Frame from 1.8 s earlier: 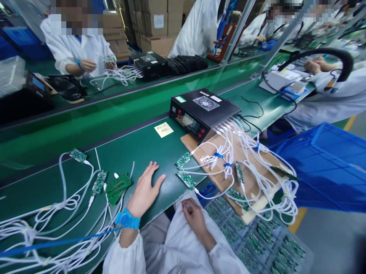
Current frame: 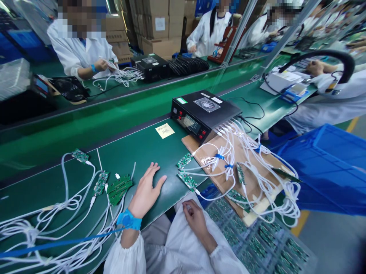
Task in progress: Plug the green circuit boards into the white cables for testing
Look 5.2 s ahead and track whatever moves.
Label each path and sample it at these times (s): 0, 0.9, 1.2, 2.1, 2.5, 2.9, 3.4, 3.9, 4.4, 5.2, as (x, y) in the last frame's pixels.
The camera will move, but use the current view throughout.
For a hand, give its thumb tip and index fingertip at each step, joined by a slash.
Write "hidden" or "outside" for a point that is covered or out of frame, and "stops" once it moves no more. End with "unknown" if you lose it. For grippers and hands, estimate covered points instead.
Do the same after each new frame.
green circuit board: (184, 161) (180, 163) (175, 169) (176, 169) (183, 153) (187, 154) (186, 155) (183, 148) (179, 144) (177, 139)
white cable with blue tie: (219, 157) (219, 157) (218, 157) (218, 157) hidden hidden hidden (212, 160) (215, 162) (215, 163)
left hand: (164, 177)/(161, 167) (164, 177)/(161, 168) (173, 175)/(172, 170) (180, 177)/(178, 169) (181, 158)/(185, 153) (191, 161)/(193, 151) (189, 158)/(194, 155) (182, 150)/(183, 151) (175, 144)/(171, 139) (172, 129)/(172, 135)
right hand: (183, 204)/(181, 206) (176, 168)/(179, 168) (174, 169)/(180, 170) (177, 169)/(182, 171) (182, 157)/(185, 160) (189, 160)/(193, 163) (191, 162)/(194, 163) (198, 149)/(201, 156) (189, 149)/(188, 151) (186, 146)/(188, 147)

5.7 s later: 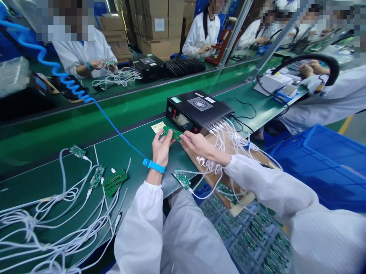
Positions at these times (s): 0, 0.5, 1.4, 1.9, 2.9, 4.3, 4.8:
green circuit board: (173, 133) (160, 128) (172, 161) (181, 163) (173, 157) (173, 148) (175, 147)
green circuit board: (182, 180) (182, 180) (185, 174) (189, 160) (186, 161) (185, 153) (187, 146)
white cable with blue tie: (205, 158) (207, 157) (214, 153) stops
left hand: (173, 129)/(169, 130) (162, 123)/(159, 128) (186, 155)/(184, 159) (191, 155)/(193, 162) (181, 147)/(181, 153) (183, 139)/(179, 150) (192, 141)/(183, 151)
right hand: (180, 137)/(183, 143) (183, 134)/(185, 141) (180, 164)/(184, 171) (187, 156)/(189, 166) (190, 169)/(190, 170) (187, 162)/(186, 165) (191, 155)/(190, 163)

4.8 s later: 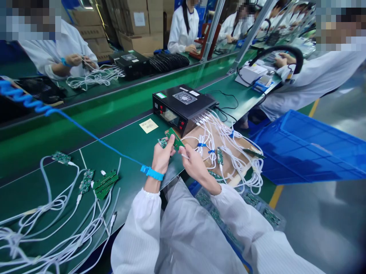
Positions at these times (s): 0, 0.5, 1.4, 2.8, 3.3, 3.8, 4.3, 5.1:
green circuit board: (163, 142) (167, 140) (177, 148) hidden hidden hidden hidden hidden
green circuit board: (174, 139) (175, 136) (181, 163) hidden hidden hidden hidden hidden
green circuit board: (215, 176) (215, 176) (213, 174) (218, 166) (219, 169) (219, 168) (211, 157) (215, 159)
bunch of green circuit boards: hidden hidden (180, 159) (208, 162) (205, 165) (206, 166) (207, 157) (210, 158)
left hand: (178, 134)/(172, 145) (179, 127)/(176, 138) (191, 145)/(187, 151) (218, 155)/(215, 155) (214, 158)/(209, 158) (213, 161)/(210, 159) (220, 153)/(209, 149) (220, 152)/(214, 149)
right hand: (180, 148)/(180, 156) (180, 143)/(180, 152) (205, 173)/(210, 170) (220, 188)/(226, 190) (228, 185)/(231, 176) (224, 177)/(222, 175) (226, 168)/(219, 166) (228, 160)/(231, 160)

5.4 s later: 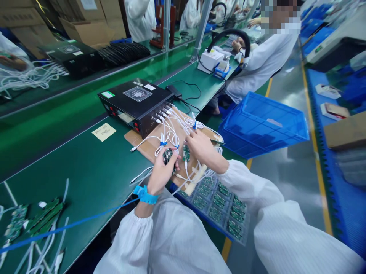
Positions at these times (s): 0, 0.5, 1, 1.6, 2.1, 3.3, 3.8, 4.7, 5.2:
green circuit board: (186, 153) (187, 149) (191, 152) (178, 149) (169, 146) hidden hidden hidden hidden
green circuit board: (213, 142) (213, 142) (213, 142) (213, 142) (213, 142) hidden hidden hidden (188, 120)
bunch of green circuit boards: (168, 157) (184, 150) (189, 153) (176, 150) (166, 146) (204, 125) (187, 119) (183, 115) (177, 115)
left hand: (180, 150)/(176, 150) (192, 148)/(193, 142) (196, 154)/(197, 147) (186, 146)/(178, 140) (173, 139)/(169, 139) (221, 122)/(213, 120) (203, 116)/(191, 111) (193, 106)/(189, 105) (185, 101)/(181, 106)
right hand: (187, 141)/(188, 144) (189, 142)/(191, 150) (195, 148)/(195, 156) (187, 166)/(186, 170) (180, 163)/(179, 161) (212, 127)/(209, 129) (202, 115)/(201, 114) (199, 116)/(200, 124) (190, 121)/(188, 125)

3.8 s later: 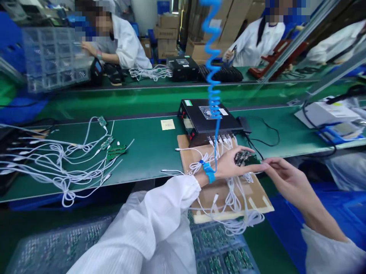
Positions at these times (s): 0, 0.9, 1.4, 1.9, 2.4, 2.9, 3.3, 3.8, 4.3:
green circuit board: hidden hidden (247, 160) (242, 152) (241, 150) (241, 147) (239, 148) (240, 148) (239, 155)
bunch of green circuit boards: (243, 158) (242, 152) (236, 148) (230, 144) (232, 142) (231, 140) (232, 142) (233, 142) (232, 158)
left hand: (265, 167)/(253, 152) (259, 151)/(255, 148) (253, 142)/(245, 142) (244, 141)/(232, 139) (247, 138)/(235, 137) (246, 137)/(235, 136) (244, 139)/(235, 137) (245, 137)/(234, 135) (246, 136)/(243, 145)
right hand: (264, 165)/(263, 162) (259, 163)/(255, 171) (245, 161)/(239, 162) (238, 158)/(232, 158) (240, 157)/(234, 155) (242, 155)/(236, 152) (238, 157)/(234, 157) (243, 158)/(237, 157) (250, 175)/(237, 171)

